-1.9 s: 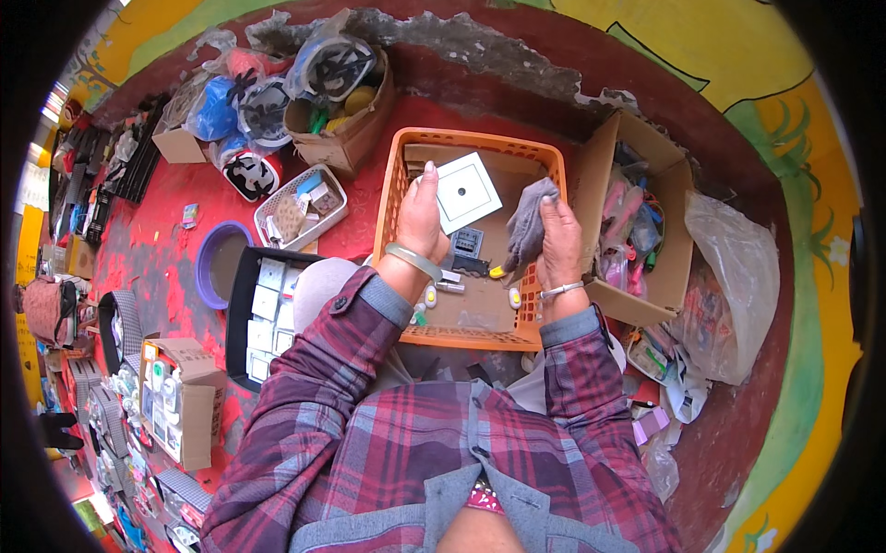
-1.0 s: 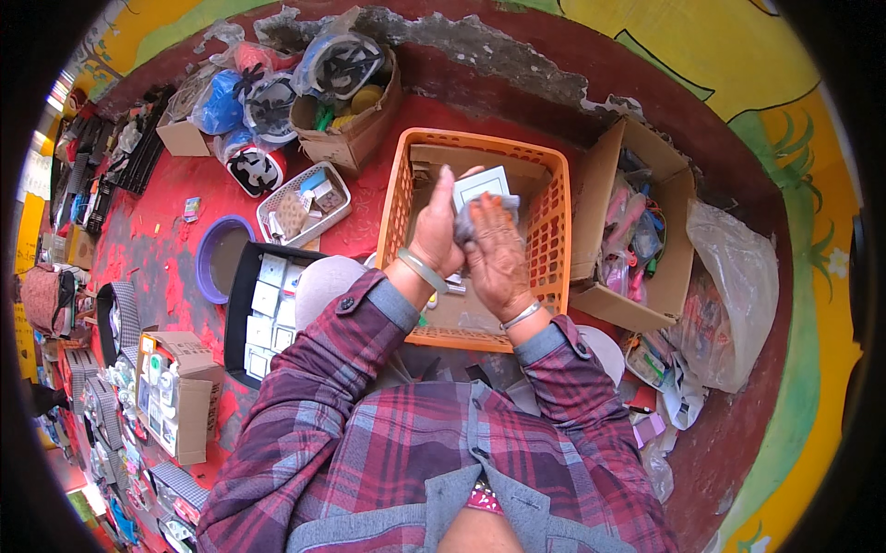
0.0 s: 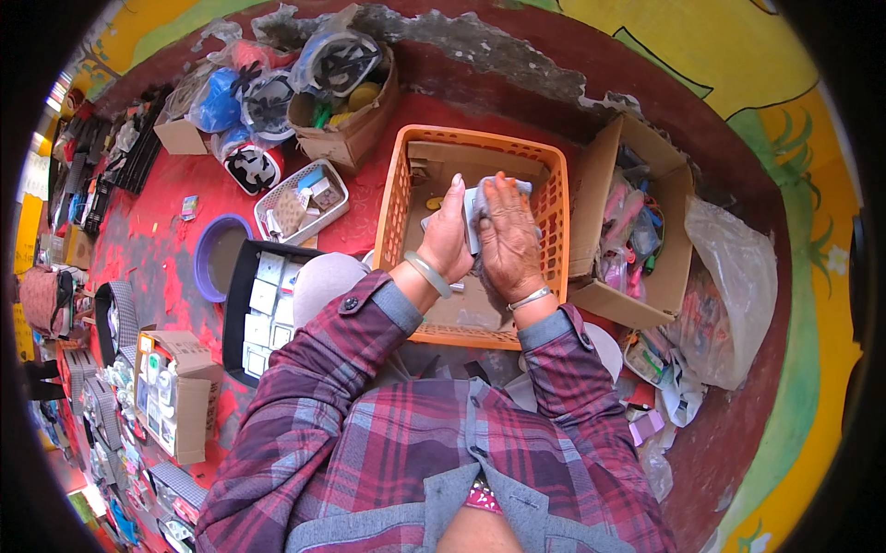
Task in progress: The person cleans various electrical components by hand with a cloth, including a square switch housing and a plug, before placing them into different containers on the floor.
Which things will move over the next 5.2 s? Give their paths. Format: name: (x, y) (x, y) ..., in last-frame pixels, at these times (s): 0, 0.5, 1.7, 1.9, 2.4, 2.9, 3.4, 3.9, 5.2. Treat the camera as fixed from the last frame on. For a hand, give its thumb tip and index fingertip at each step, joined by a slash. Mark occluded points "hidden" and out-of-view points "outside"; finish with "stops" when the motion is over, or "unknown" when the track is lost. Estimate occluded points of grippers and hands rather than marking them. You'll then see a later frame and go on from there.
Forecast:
white square switch plate: (473, 217) (493, 203) (466, 183) (467, 184) (478, 190) (488, 198) (465, 189) (481, 205) (486, 230)
grey cloth: (487, 210) (525, 232) (457, 231) (478, 213) (523, 234) (508, 208) (538, 239) (543, 182) (509, 223)
left hand: (454, 176)/(498, 180) (458, 176)/(494, 185) (411, 168)/(456, 160) (408, 170)/(452, 160) (426, 163)/(449, 163) (446, 166)/(497, 181) (419, 155)/(467, 142) (440, 164)/(504, 169) (471, 185)/(508, 192)
right hand: (485, 220)/(488, 184) (473, 235)/(464, 201) (464, 247)/(454, 214) (487, 225)/(481, 193) (559, 201)/(536, 189) (515, 223)/(516, 196) (590, 206)/(584, 188) (557, 166)/(565, 145) (509, 205)/(501, 192)

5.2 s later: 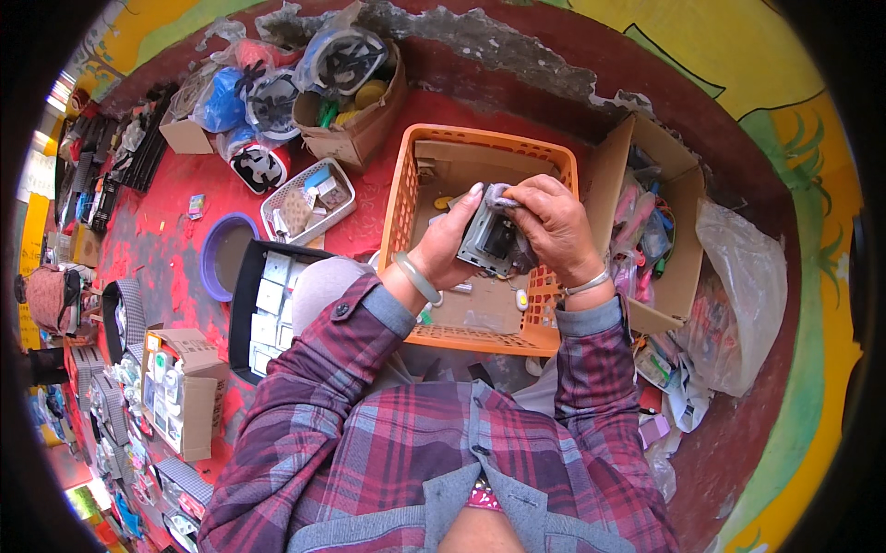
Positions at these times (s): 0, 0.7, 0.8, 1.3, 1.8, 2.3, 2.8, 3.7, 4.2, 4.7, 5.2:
white square switch plate: (491, 234) (479, 207) (480, 208) (474, 203) (450, 185) (467, 189) (490, 184) (473, 202) (485, 228) (485, 237) (489, 256)
grey cloth: (515, 228) (550, 228) (536, 224) (508, 236) (465, 223) (463, 283) (494, 262) (563, 194) (534, 209) (527, 211) (510, 210)
left hand: (476, 188)/(515, 194) (439, 163)/(503, 167) (444, 164)/(503, 168) (438, 164)/(487, 163) (404, 159)/(456, 146) (419, 164)/(473, 151) (465, 191)/(496, 164) (429, 155)/(499, 161) (465, 178)/(511, 196) (475, 189)/(511, 208) (486, 198)/(521, 213)
right hand: (516, 209)/(507, 196) (554, 180)/(549, 172) (538, 185)/(537, 174) (510, 203)/(506, 187) (472, 230)/(469, 214) (456, 236)/(453, 225) (504, 198)/(494, 190) (578, 187)/(578, 168) (533, 210)/(540, 189) (528, 220)/(538, 199) (517, 215)/(525, 195)

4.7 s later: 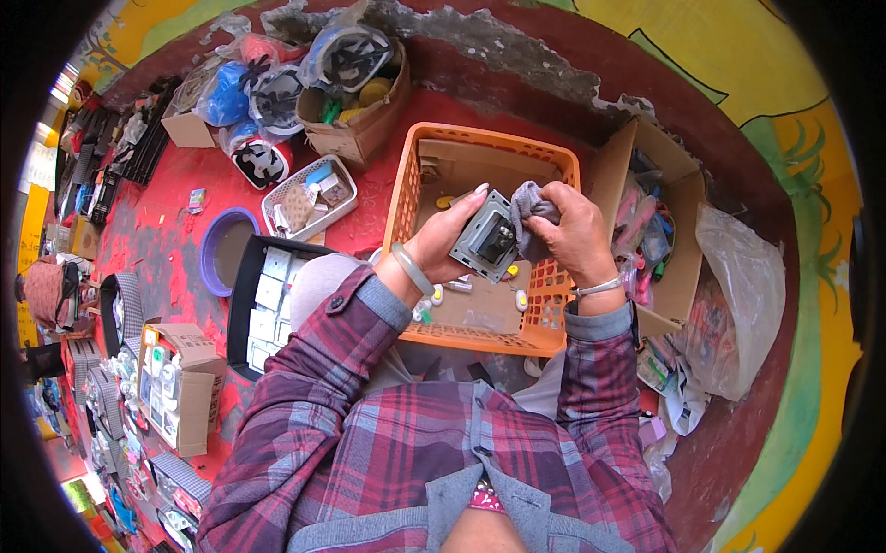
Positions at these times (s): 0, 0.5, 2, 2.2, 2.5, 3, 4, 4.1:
white square switch plate: (489, 236) (492, 255) (491, 263) (497, 252) (492, 236) (489, 229) (495, 236) (491, 229)
grey cloth: (530, 212) (514, 210) (514, 225) (533, 204) (613, 213) (550, 237) (538, 243) (543, 242)
left hand: (479, 188)/(515, 208) (490, 197)/(525, 213) (493, 207)/(522, 224) (490, 197)/(529, 221) (468, 177)/(531, 208) (466, 174)/(526, 200) (479, 188)/(523, 212) (471, 180)/(520, 202)
right hand: (531, 220)/(542, 199) (521, 215)/(529, 195) (521, 224)/(529, 210) (542, 198)/(546, 188) (631, 197)/(631, 170) (554, 221)/(548, 206) (545, 221)/(543, 212) (554, 217)/(553, 208)

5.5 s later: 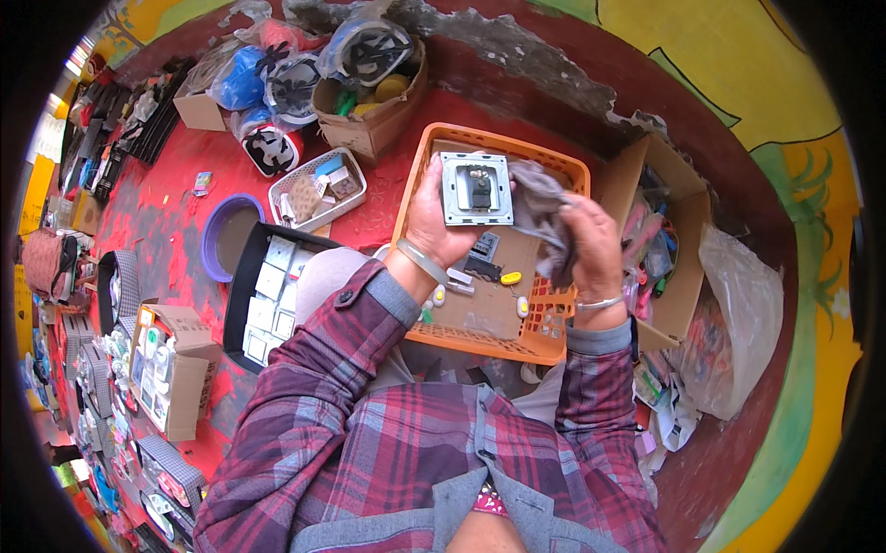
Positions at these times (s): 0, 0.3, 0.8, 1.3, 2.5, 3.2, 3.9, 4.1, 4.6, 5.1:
white square switch plate: (476, 189) (478, 192) (467, 184) (480, 190) (517, 242) (512, 234) (505, 223) (511, 239) (503, 187) (472, 193)
grey cloth: (543, 214) (610, 220) (509, 214) (474, 237) (558, 240) (555, 235) (574, 254) (569, 276) (521, 257) (498, 285)
left hand: (433, 155)/(485, 153) (436, 157)/(491, 158) (422, 156)/(475, 145) (439, 166)/(481, 152) (509, 200)/(543, 224) (496, 184)/(536, 204) (477, 171)/(530, 189) (488, 179)/(522, 198) (503, 199)/(518, 189) (427, 148)/(475, 139)
right hand: (569, 205)/(558, 188) (644, 199)/(618, 175) (516, 235)/(513, 206) (482, 248)/(474, 222) (553, 226)/(554, 215) (555, 229)/(554, 221) (575, 213)/(563, 208) (556, 221)/(547, 230) (541, 203)/(527, 207) (497, 227)/(483, 233)

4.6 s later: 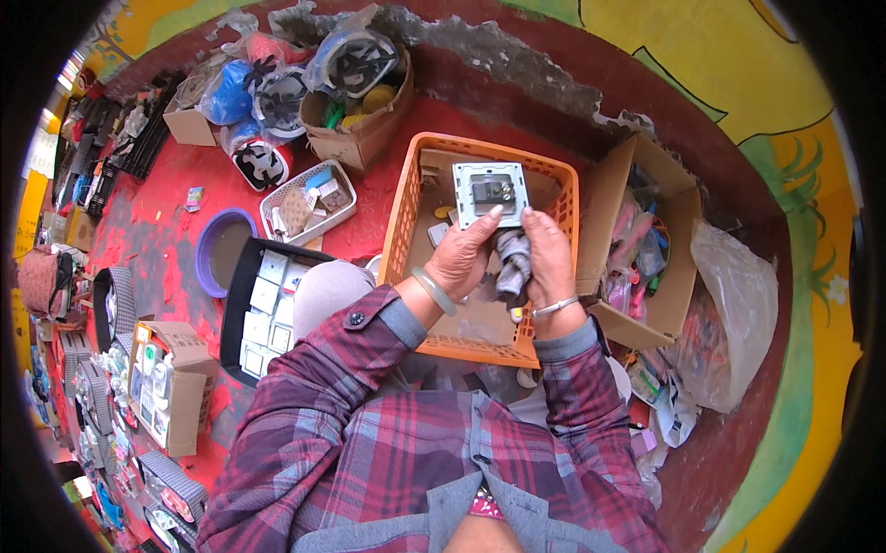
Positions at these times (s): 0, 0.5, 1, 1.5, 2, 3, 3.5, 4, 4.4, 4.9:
white square switch plate: (490, 195) (459, 203) (462, 210) (464, 215) (467, 218) (487, 273) (483, 240) (471, 231) (478, 235) (483, 239)
grey cloth: (511, 264) (488, 293) (503, 239) (483, 248) (522, 247) (502, 253) (559, 246) (555, 223) (580, 233) (577, 230)
left hand: (490, 207)/(505, 196) (413, 160)/(460, 148) (425, 164)/(471, 159) (425, 168)/(472, 162) (428, 166)/(485, 164) (490, 204)/(520, 241) (446, 171)/(517, 202) (421, 164)/(507, 181) (429, 166)/(510, 185) (443, 170)/(513, 198)
right hand: (528, 209)/(515, 213) (485, 236)/(472, 242) (510, 239)/(501, 224) (497, 247)/(487, 237) (518, 241)/(514, 230) (509, 250)/(501, 242) (557, 225)/(554, 217) (580, 211)/(578, 200) (643, 196)/(610, 175) (597, 204)/(598, 183)

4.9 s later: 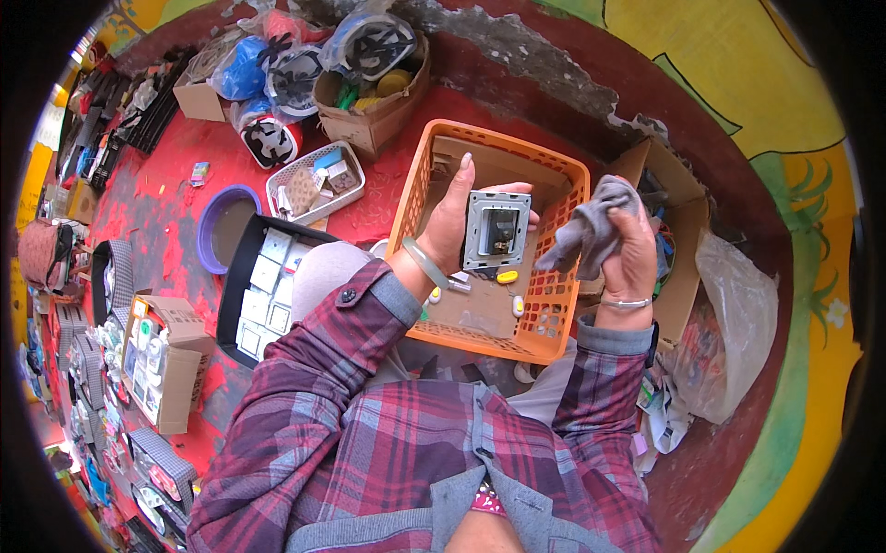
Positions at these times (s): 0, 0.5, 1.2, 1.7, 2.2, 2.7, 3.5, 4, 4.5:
white square switch plate: (497, 229) (498, 241) (502, 243) (500, 238) (499, 235) (481, 209) (473, 193) (462, 187) (456, 188)
grey cloth: (591, 228) (525, 222) (527, 226) (547, 228) (533, 231) (513, 266) (469, 263) (535, 270) (553, 271)
left hand: (462, 156)/(529, 190) (485, 169)/(536, 204) (492, 177)/(531, 208) (477, 167)/(529, 201) (465, 165)/(531, 194) (432, 151)/(503, 167) (422, 144)/(488, 145) (398, 135)/(479, 126) (394, 132)/(478, 126)
right hand: (613, 204)/(615, 183) (534, 230)/(528, 217) (538, 228)/(529, 221) (556, 222)/(549, 212) (538, 216)/(541, 201) (516, 244)/(514, 230) (484, 259)/(470, 241) (564, 265)/(551, 237) (598, 251)/(593, 239)

